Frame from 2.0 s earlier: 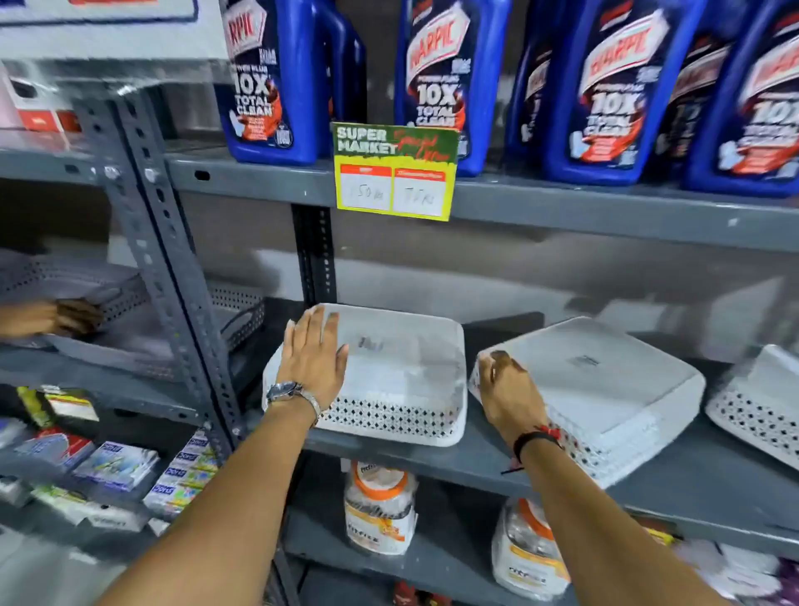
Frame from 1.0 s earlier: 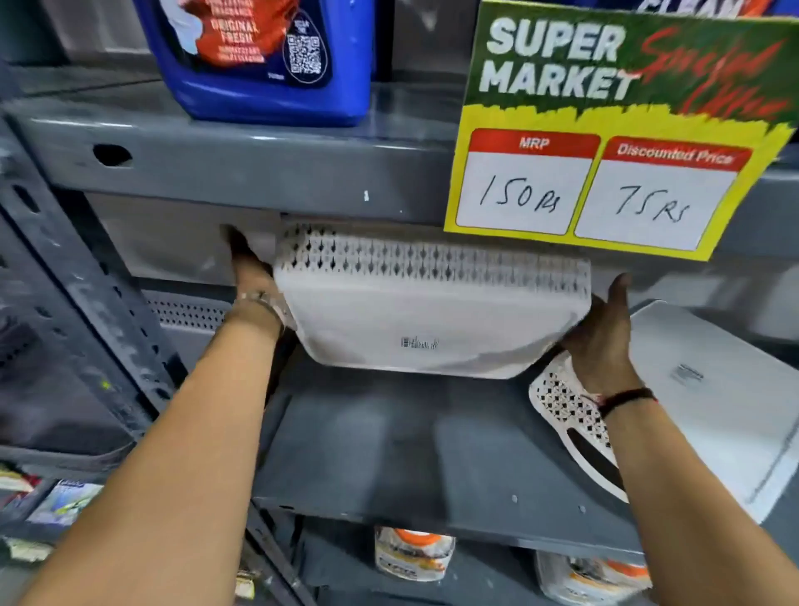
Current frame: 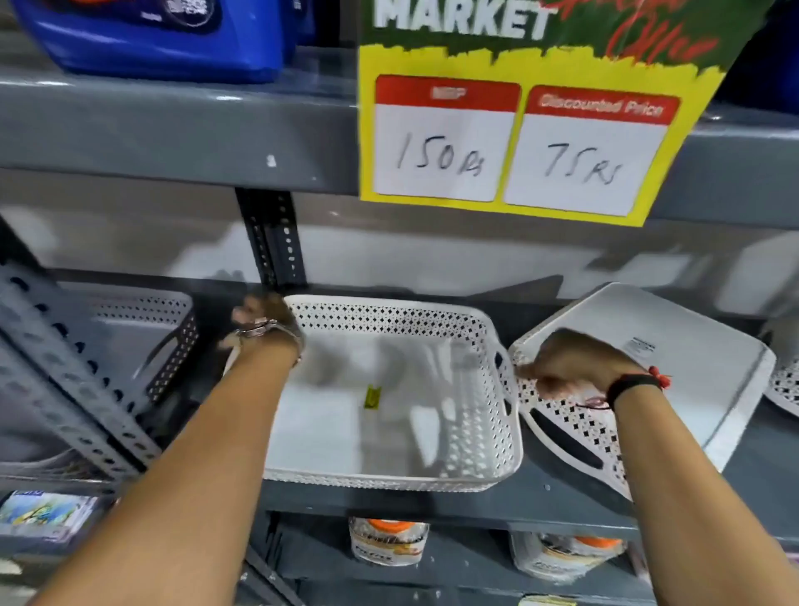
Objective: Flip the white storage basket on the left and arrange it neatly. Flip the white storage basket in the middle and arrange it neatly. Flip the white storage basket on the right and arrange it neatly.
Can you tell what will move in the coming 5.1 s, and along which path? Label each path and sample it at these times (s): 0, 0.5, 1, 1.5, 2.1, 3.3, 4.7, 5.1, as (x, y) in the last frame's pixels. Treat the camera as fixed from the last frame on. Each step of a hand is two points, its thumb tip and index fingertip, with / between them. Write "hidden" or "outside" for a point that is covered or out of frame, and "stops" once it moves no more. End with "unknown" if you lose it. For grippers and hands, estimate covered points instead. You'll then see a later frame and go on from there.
white perforated storage basket: (649, 381) (638, 392) (627, 380) (699, 384) (645, 417) (630, 409) stops
white perforated storage basket: (784, 365) (784, 365) (784, 365) (784, 365) (784, 365) outside outside outside
left hand: (283, 333)/(266, 312) (585, 359)/(573, 390) (572, 366)/(541, 395) (548, 294)/(558, 319) (526, 370)/(507, 368) outside outside/(791, 378) (635, 362)/(578, 328)
right hand: (511, 375)/(538, 392) (686, 302)/(691, 307) (696, 320)/(680, 325) outside (777, 393)/(791, 405) outside outside outside/(795, 381)

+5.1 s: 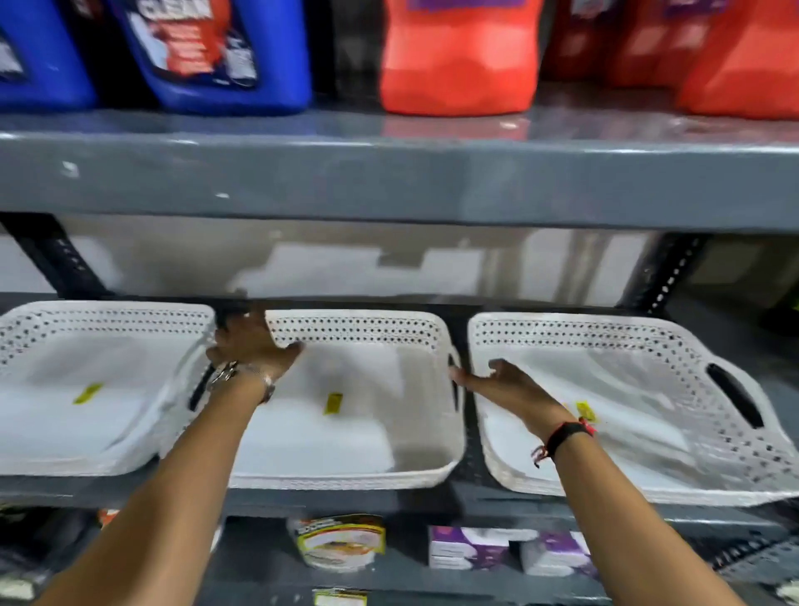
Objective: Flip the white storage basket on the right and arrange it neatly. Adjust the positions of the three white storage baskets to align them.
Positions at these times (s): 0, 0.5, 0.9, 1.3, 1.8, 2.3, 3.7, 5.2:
white perforated storage basket: (331, 400) (336, 400) (339, 382) (342, 364) (341, 392) (339, 405) stops
left hand: (296, 348)/(250, 318) (209, 354)/(203, 361) (218, 339)/(209, 351) (228, 325)/(222, 328) (219, 350)/(216, 346) (213, 360)/(208, 365) (206, 343)/(216, 365) (213, 345)/(214, 366)
right hand: (447, 364)/(483, 361) (450, 366)/(464, 368) (447, 344)/(461, 349) (446, 328)/(454, 314) (457, 369)/(459, 333) (455, 375)/(461, 345) (461, 378)/(467, 344) (456, 369)/(462, 341)

